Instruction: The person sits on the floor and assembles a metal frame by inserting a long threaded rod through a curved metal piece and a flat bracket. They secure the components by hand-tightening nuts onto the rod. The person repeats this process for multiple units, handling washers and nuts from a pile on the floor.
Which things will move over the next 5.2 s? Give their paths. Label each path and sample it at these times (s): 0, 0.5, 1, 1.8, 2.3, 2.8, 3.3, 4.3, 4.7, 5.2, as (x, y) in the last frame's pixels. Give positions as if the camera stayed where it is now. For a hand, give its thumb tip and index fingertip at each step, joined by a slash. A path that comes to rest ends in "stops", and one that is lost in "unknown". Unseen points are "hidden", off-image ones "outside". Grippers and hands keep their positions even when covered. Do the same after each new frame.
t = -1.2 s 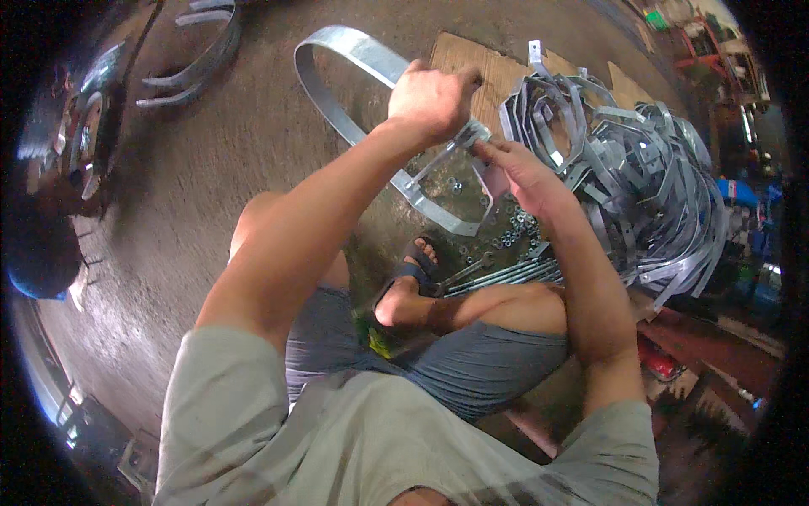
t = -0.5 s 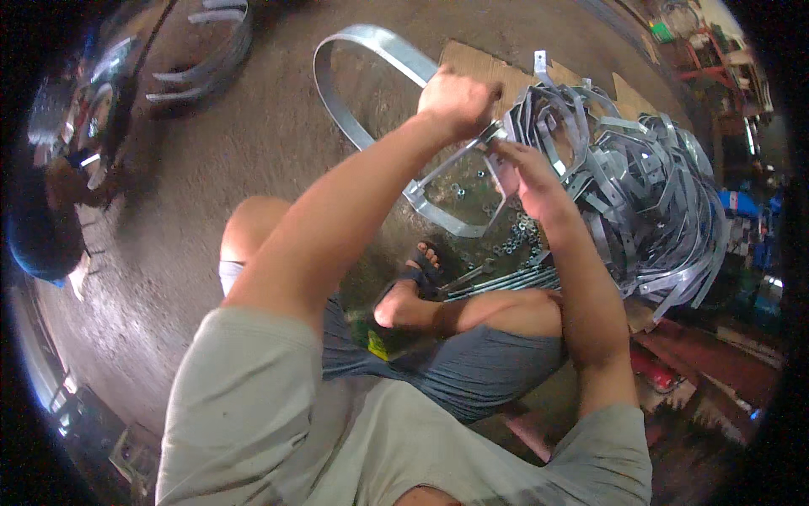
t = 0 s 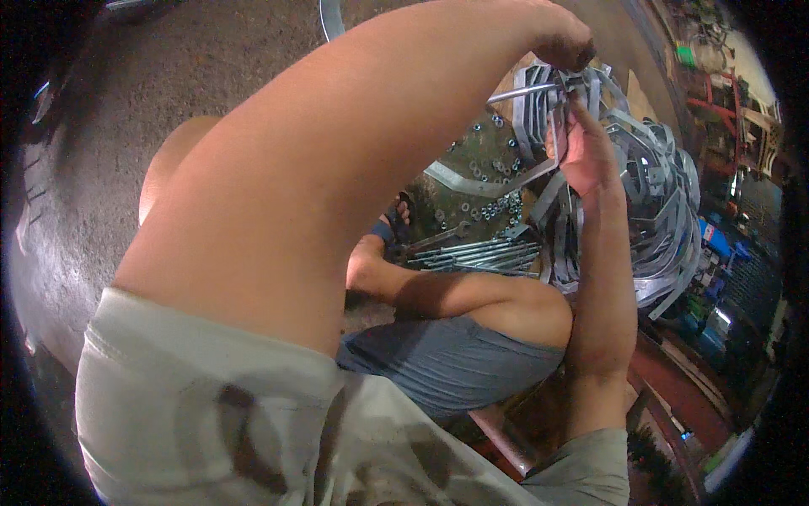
U-shaped metal band: (331, 18) (326, 8) outside outside outside outside outside outside outside outside
angled flat metal bracket: (490, 190) (484, 190) (477, 199) (483, 198) (482, 197) (481, 198) (481, 199) (480, 198) (483, 203) (487, 208)
long threaded rod: (506, 96) (481, 102) (493, 104) (460, 110) (455, 111) (455, 113) (456, 111) (508, 98) hidden hidden
left hand: (561, 61)/(558, 56) (558, 77)/(566, 61) (518, 103)/(517, 86) (516, 77)/(518, 80) (529, 104)/(518, 77) (521, 88)/(518, 83) (513, 85)/(507, 72) (608, 15)/outside (545, 60)/(538, 43) (545, 53)/(538, 36)
right hand: (577, 100)/(564, 95) (568, 96)/(553, 84) (548, 99)/(534, 81) (554, 101)/(539, 87) (558, 102)/(540, 87) (558, 102)/(537, 92) (556, 103)/(532, 92) (534, 105)/(512, 104) (517, 122)/(503, 103) (492, 150)/(479, 154)

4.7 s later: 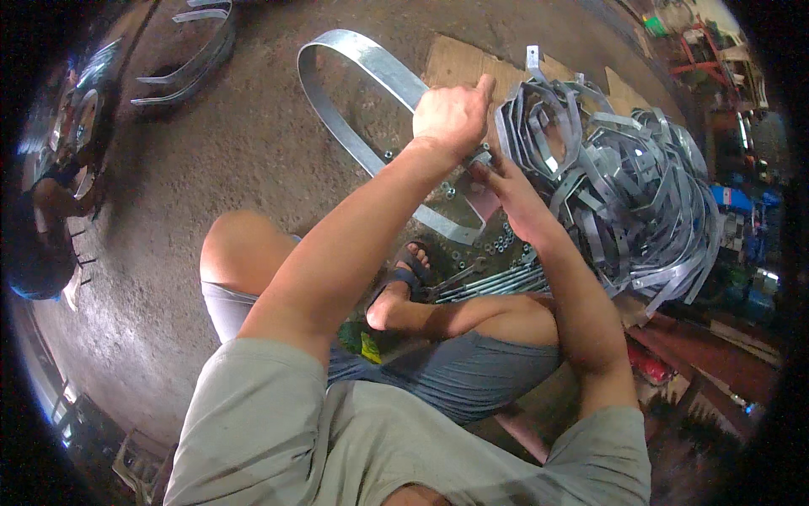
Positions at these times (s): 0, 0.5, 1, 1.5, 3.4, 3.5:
U-shaped metal band: (335, 39) (342, 39) (337, 46) (339, 43) (409, 74) (411, 78)
angled flat metal bracket: (468, 235) (472, 239) (479, 240) (475, 233) (414, 269) (408, 271)
left hand: (489, 106)/(481, 93) (487, 100)/(478, 88) (483, 111)/(475, 99) (486, 112)/(477, 100) (314, 211)/(334, 209) (309, 210)/(329, 209)
right hand: (476, 165)/(468, 152) (464, 192)/(459, 198) (483, 189)/(472, 194) (485, 174)/(479, 163) (478, 209)/(482, 219) (471, 212)/(475, 221)

